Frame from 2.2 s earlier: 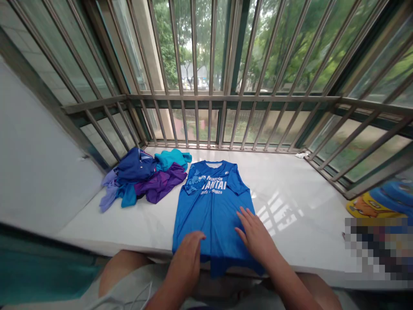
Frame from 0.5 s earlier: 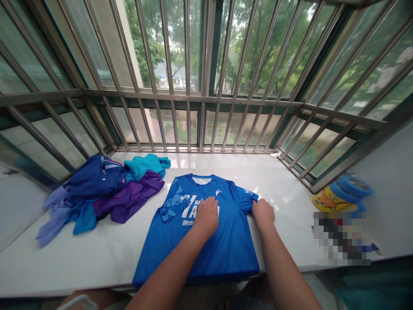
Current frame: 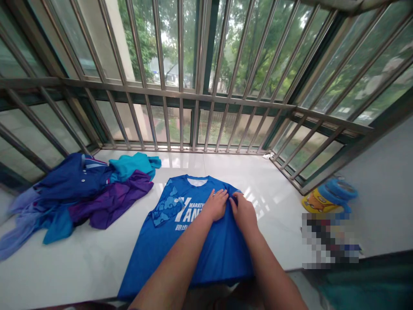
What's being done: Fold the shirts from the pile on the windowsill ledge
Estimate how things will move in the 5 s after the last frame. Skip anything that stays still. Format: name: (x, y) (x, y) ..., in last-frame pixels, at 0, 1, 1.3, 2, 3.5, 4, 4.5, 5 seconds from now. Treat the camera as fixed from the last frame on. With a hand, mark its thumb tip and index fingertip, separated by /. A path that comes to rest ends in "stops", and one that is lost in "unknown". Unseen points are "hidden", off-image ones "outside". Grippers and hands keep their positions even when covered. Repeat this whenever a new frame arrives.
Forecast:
left hand: (225, 203)/(230, 195) (215, 197)/(215, 192) (212, 201)/(215, 194) (152, 216)/(156, 207) (148, 216)/(154, 211) (150, 216)/(153, 212) (146, 216)/(152, 216) (151, 213)/(155, 211)
right hand: (232, 200)/(231, 196) (235, 214)/(238, 212) (232, 207)/(233, 201) (189, 202)/(189, 192) (156, 212)/(158, 200) (164, 216)/(163, 216) (159, 222)/(162, 220) (163, 219)/(160, 213)

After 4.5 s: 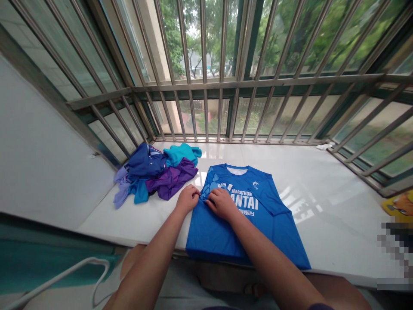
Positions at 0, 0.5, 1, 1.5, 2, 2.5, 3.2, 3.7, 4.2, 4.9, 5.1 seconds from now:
left hand: (195, 195)/(200, 196) (199, 193)/(202, 192) (200, 192)/(204, 188) (210, 176)/(214, 172) (214, 173)/(213, 168) (204, 181)/(209, 175) (199, 197)/(204, 194) (204, 199)/(207, 196) (208, 170)/(206, 170) (210, 169)/(207, 168) (212, 166)/(210, 165)
right hand: (207, 201)/(209, 200) (210, 199)/(206, 194) (250, 206)/(248, 196) (231, 191)/(233, 191) (228, 182)/(230, 184) (238, 202)/(238, 205) (211, 205)/(211, 203) (220, 207)/(220, 197) (268, 174)/(270, 173) (269, 175)/(269, 175) (264, 173)/(267, 170)

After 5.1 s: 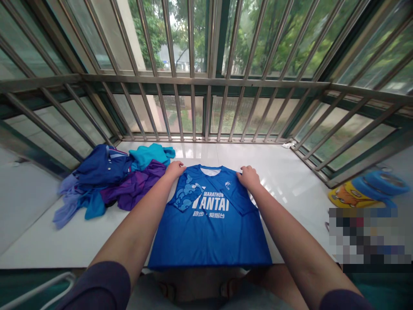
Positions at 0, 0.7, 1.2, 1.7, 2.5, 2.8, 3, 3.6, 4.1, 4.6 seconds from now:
blue marathon T-shirt: (210, 215) (210, 214) (210, 218) (211, 224) (211, 223) (210, 224) (209, 219) (207, 230) (206, 229) (207, 224)
left hand: (186, 167)/(184, 166) (188, 170)/(190, 167) (182, 178)/(187, 177) (172, 186)/(173, 187) (182, 181)/(181, 178) (181, 185)/(180, 182) (179, 173)/(179, 173) (165, 228)/(172, 222) (185, 206)/(182, 192) (186, 194)/(182, 182)
right hand: (237, 172)/(240, 169) (229, 170)/(229, 166) (232, 177)/(229, 175) (250, 191)/(250, 190) (247, 185)/(245, 179) (241, 188)/(236, 185) (240, 176)/(237, 176) (250, 231)/(241, 222) (227, 208)/(233, 193) (226, 193)/(231, 182)

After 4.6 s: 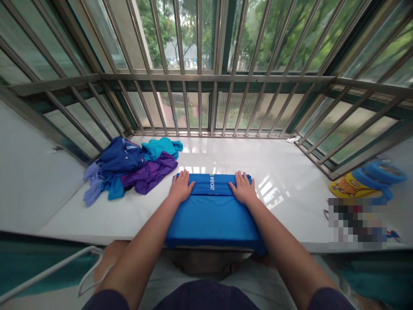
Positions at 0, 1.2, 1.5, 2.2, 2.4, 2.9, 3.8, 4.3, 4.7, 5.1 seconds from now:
blue marathon T-shirt: (212, 209) (213, 220) (213, 219) (215, 215) (216, 211) (215, 213) (216, 214) (215, 214) (214, 205) (214, 201)
left hand: (193, 182)/(189, 172) (168, 228)/(174, 223) (187, 211)/(189, 199) (199, 199)/(196, 186) (193, 190)/(191, 179) (173, 196)/(169, 200) (169, 206)/(168, 204) (163, 240)/(175, 235) (172, 201)/(165, 213) (178, 195)/(174, 198)
right hand: (230, 182)/(234, 173) (257, 225)/(249, 219) (232, 218)/(227, 204) (238, 193)/(244, 184) (242, 186)/(246, 178) (260, 202)/(261, 207) (267, 206)/(267, 207) (271, 248)/(257, 232) (261, 205)/(259, 207) (257, 197)/(258, 201)

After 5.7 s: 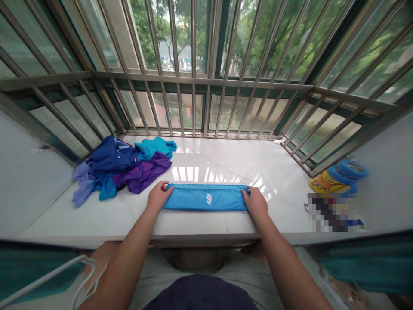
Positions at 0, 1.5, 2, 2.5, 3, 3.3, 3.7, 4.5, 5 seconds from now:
blue marathon T-shirt: (207, 197) (218, 193) (217, 201) (216, 202) (210, 204) (210, 203) (207, 208) (220, 205) (220, 205)
left hand: (172, 187)/(169, 185) (174, 200)/(180, 198) (170, 209)/(174, 207) (180, 216)/(182, 207) (182, 220)/(185, 208) (182, 220)/(185, 209) (173, 214)/(180, 207) (174, 210)/(176, 207) (207, 225)/(207, 221)
right hand: (243, 189)/(247, 188) (262, 198)/(255, 193) (254, 198)/(259, 202) (233, 187)/(237, 183) (198, 212)/(193, 200) (203, 203)/(200, 189) (179, 238)/(183, 211) (244, 199)/(247, 196) (224, 214)/(222, 201)

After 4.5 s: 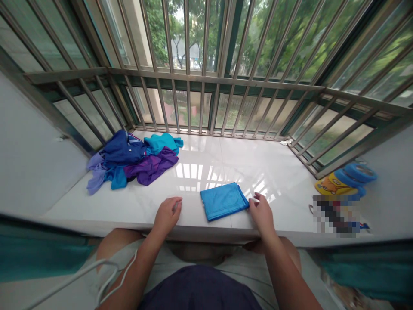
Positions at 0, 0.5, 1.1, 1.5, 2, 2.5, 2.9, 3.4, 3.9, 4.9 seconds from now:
blue marathon T-shirt: (224, 201) (224, 200) (227, 198) (268, 174) (287, 176) stops
purple shirt: (152, 167) (152, 167) (152, 167) (152, 167) (152, 167) (152, 167) (152, 167) (176, 172) (212, 203) (185, 202)
left hand: (180, 202)/(182, 200) (212, 218)/(212, 214) (210, 234)/(217, 226) (203, 231)/(209, 210) (206, 232)/(209, 209) (205, 233)/(209, 209) (170, 188)/(176, 182) (189, 193)/(191, 192) (202, 224)/(202, 220) (144, 179)/(144, 180)
right hand: (248, 196)/(251, 193) (228, 209)/(226, 197) (233, 206)/(229, 194) (273, 179)/(275, 175) (262, 172)/(271, 170) (269, 182)/(271, 178) (244, 202)/(248, 195) (246, 203)/(245, 197) (226, 214)/(224, 218) (215, 173)/(214, 174)

